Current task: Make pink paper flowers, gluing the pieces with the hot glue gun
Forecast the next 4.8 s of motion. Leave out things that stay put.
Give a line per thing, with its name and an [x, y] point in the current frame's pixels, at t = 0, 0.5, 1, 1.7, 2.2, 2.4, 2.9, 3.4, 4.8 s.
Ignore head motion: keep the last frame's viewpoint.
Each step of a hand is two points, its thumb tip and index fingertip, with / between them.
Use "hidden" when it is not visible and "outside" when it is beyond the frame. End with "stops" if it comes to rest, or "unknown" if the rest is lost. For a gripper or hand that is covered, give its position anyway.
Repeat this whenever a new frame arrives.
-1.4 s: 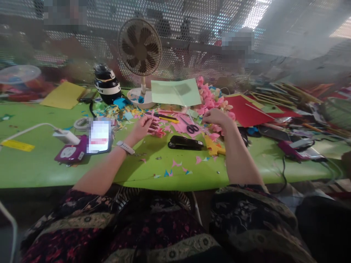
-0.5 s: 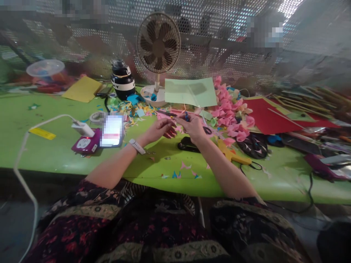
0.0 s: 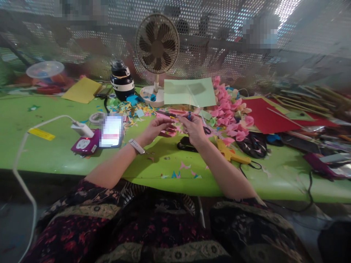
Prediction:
small pink paper strip: [174, 121] [171, 120] [171, 117] [171, 119] [171, 116] [166, 116] stops
dark blue pen-like tool: [189, 116] [181, 118] hidden hidden hidden [172, 123] stops
left hand: [171, 123]/[174, 123] [168, 119]/[169, 120] [170, 120]/[170, 119] [171, 121]/[170, 122] [170, 119]/[166, 123] [167, 115]/[161, 122] [168, 115]/[162, 122] [169, 117]/[166, 119] [167, 117]/[165, 120]
right hand: [176, 115]/[182, 120] [177, 112]/[178, 126] [172, 118]/[179, 131] [173, 119]/[175, 135] [175, 123]/[173, 132] [168, 125]/[167, 123] [168, 125]/[167, 124] [168, 124]/[168, 129] [167, 124]/[167, 123]

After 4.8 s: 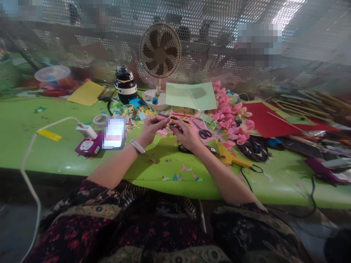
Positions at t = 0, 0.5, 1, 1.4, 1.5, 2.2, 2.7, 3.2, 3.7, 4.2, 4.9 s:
small pink paper strip: [169, 118] [164, 115] [171, 125] [172, 131] [172, 131] [177, 126] [175, 122] stops
dark blue pen-like tool: [175, 126] [176, 126] [188, 123] [184, 130] [184, 131] [184, 121] [186, 120] hidden hidden hidden hidden
left hand: [169, 120]/[167, 123] [165, 116]/[162, 118] [171, 128]/[168, 129] [172, 135]/[169, 134] [171, 136]/[169, 135] [177, 129]/[176, 129] [174, 125]/[173, 125] stops
right hand: [169, 127]/[169, 126] [170, 126]/[170, 127] [180, 125]/[176, 120] [175, 137]/[176, 138] [175, 138]/[177, 139] [177, 121]/[177, 122] [178, 118]/[181, 124] [174, 121]/[177, 134] stops

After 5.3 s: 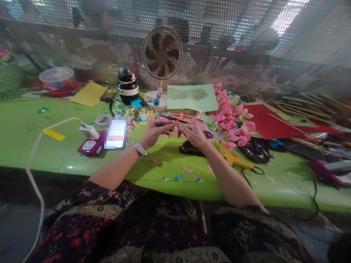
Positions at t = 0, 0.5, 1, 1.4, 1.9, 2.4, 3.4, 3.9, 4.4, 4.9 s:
right hand: [177, 124]/[179, 137] [176, 124]/[179, 137] [176, 125]/[179, 139] [175, 126]/[179, 139] [174, 125]/[172, 125] stops

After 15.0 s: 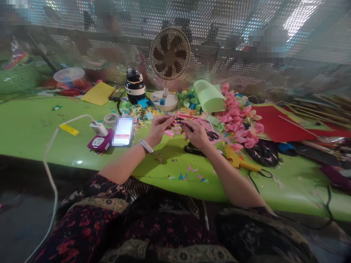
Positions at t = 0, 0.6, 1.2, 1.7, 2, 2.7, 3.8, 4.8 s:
right hand: [180, 125]/[176, 123] [181, 125]/[176, 123] [181, 125]/[176, 123] [180, 124]/[177, 124] [180, 125]/[176, 126] [179, 126]/[177, 122] [182, 124]/[178, 123] [177, 128]/[178, 130]

